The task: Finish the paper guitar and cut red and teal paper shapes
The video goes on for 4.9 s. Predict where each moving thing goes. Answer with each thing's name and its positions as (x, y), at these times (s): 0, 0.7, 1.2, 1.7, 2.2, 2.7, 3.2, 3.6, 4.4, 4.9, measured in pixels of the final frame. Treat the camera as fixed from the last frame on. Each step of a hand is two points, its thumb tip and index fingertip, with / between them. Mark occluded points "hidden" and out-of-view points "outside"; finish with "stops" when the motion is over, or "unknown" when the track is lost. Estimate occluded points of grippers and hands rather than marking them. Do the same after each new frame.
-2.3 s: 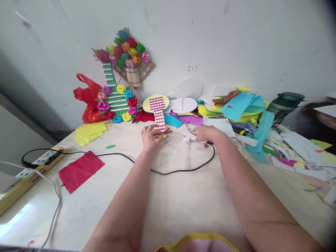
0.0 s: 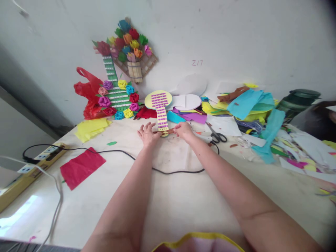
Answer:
left hand: (160, 133)/(156, 124) (159, 133)/(157, 125) (158, 132)/(157, 125) (165, 133)/(160, 125) (157, 129)/(154, 123) (152, 129)/(148, 122) (154, 129)/(150, 122) (164, 133)/(157, 123) stops
right hand: (173, 130)/(173, 130) (173, 127)/(174, 129) (174, 131)/(175, 130) (174, 132)/(174, 131) (176, 127)/(175, 130) (178, 125)/(178, 126) (174, 128)/(176, 127) (172, 131)/(174, 128) (170, 132)/(174, 129) (169, 133)/(173, 130)

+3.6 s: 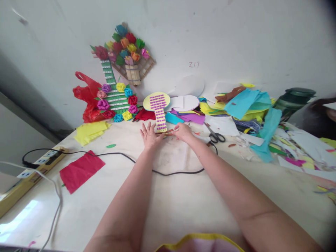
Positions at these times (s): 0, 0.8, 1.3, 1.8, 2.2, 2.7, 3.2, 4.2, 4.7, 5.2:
yellow paper guitar with purple stripes: (159, 109) (159, 109) (159, 109) (159, 109) (159, 110) (160, 108) (162, 107) (158, 121) (161, 130) (172, 137)
left hand: (163, 134)/(156, 124) (164, 135)/(156, 125) (165, 136)/(156, 125) (148, 128)/(147, 122) (148, 124)/(148, 123) (159, 123)/(163, 119) (165, 120)/(167, 115) (189, 107)/(188, 102) (197, 108)/(197, 104) (176, 94)/(176, 91)
right hand: (171, 132)/(173, 129) (168, 134)/(172, 130) (168, 134)/(172, 131) (175, 122)/(177, 126) (178, 121)/(180, 125) (181, 119)/(182, 124) (188, 112)/(188, 119) unknown

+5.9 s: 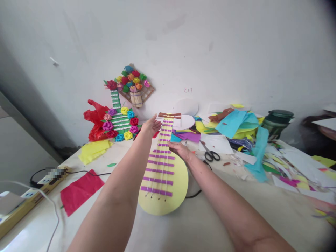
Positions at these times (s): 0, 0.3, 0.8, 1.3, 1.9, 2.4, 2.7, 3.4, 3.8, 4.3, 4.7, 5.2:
left hand: (157, 114)/(156, 119) (159, 116)/(158, 118) (159, 119)/(159, 119) (158, 120)/(159, 119) (159, 119)/(160, 119) (160, 121)/(160, 120) (160, 121)/(160, 120) (158, 120)/(158, 120) (158, 134)/(158, 135) (154, 156)/(161, 150) (157, 153)/(165, 151) (156, 154)/(162, 152)
right hand: (167, 144)/(163, 144) (166, 144)/(161, 145) (166, 145)/(160, 146) (165, 145)/(160, 146) (168, 132)/(164, 135) (167, 134)/(165, 136) (167, 136)/(165, 136) (166, 135)/(165, 136) (172, 132)/(171, 132) (174, 132)/(173, 131) (172, 132)/(170, 132) (175, 131)/(170, 134)

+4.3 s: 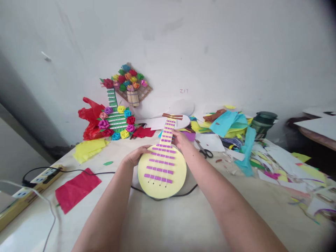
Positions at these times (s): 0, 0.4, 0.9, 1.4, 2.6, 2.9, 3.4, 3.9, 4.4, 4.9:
yellow paper guitar with purple stripes: (163, 159) (164, 160) (162, 160) (161, 160) (161, 169) (160, 170) (158, 173) (157, 176) stops
left hand: (151, 153)/(158, 148) (155, 151)/(162, 149) (153, 152)/(159, 150) (152, 151)/(158, 149) (155, 156)/(159, 154) (154, 157)/(159, 155) (155, 145)/(162, 149) (163, 137)/(165, 136) (164, 139)/(165, 136) (165, 139)/(166, 136)
right hand: (170, 131)/(169, 130) (168, 131)/(167, 131) (171, 130)/(166, 133) (175, 127)/(174, 130) (180, 119)/(181, 121) unknown

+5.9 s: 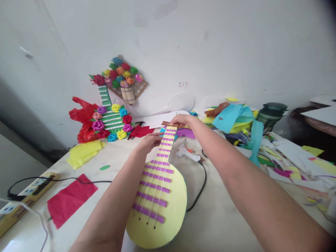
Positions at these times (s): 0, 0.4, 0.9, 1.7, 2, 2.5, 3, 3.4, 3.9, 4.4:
yellow paper guitar with purple stripes: (158, 180) (158, 180) (158, 180) (158, 181) (157, 181) (156, 179) (153, 178) (153, 178) (155, 175) (157, 146)
left hand: (163, 138)/(165, 134) (164, 138)/(164, 134) (163, 138)/(164, 133) (163, 138)/(164, 134) (161, 139)/(162, 135) (156, 140)/(158, 134) (148, 141)/(150, 136) (150, 139)/(152, 135) (149, 137)/(150, 134) (144, 136)/(147, 138)
right hand: (171, 126)/(173, 126) (172, 127)/(171, 127) (173, 127)/(171, 127) (172, 126)/(172, 126) (171, 124)/(171, 125) (180, 113)/(179, 117) (168, 154)/(172, 159) (165, 162)/(169, 164) (167, 166)/(175, 162) (168, 140)/(172, 141)

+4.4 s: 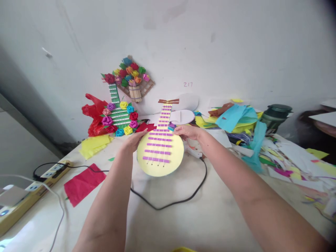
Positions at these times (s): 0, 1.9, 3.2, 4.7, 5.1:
yellow paper guitar with purple stripes: (161, 141) (158, 139) (157, 140) (132, 126) (132, 127)
left hand: (150, 131)/(152, 133) (147, 133)/(147, 136) (142, 146)/(142, 150) (125, 141)/(124, 139) (126, 141)/(123, 140)
right hand: (172, 136)/(175, 137) (186, 139)/(187, 140) (172, 145)/(172, 147) (159, 145)/(161, 136) (159, 147)/(159, 140)

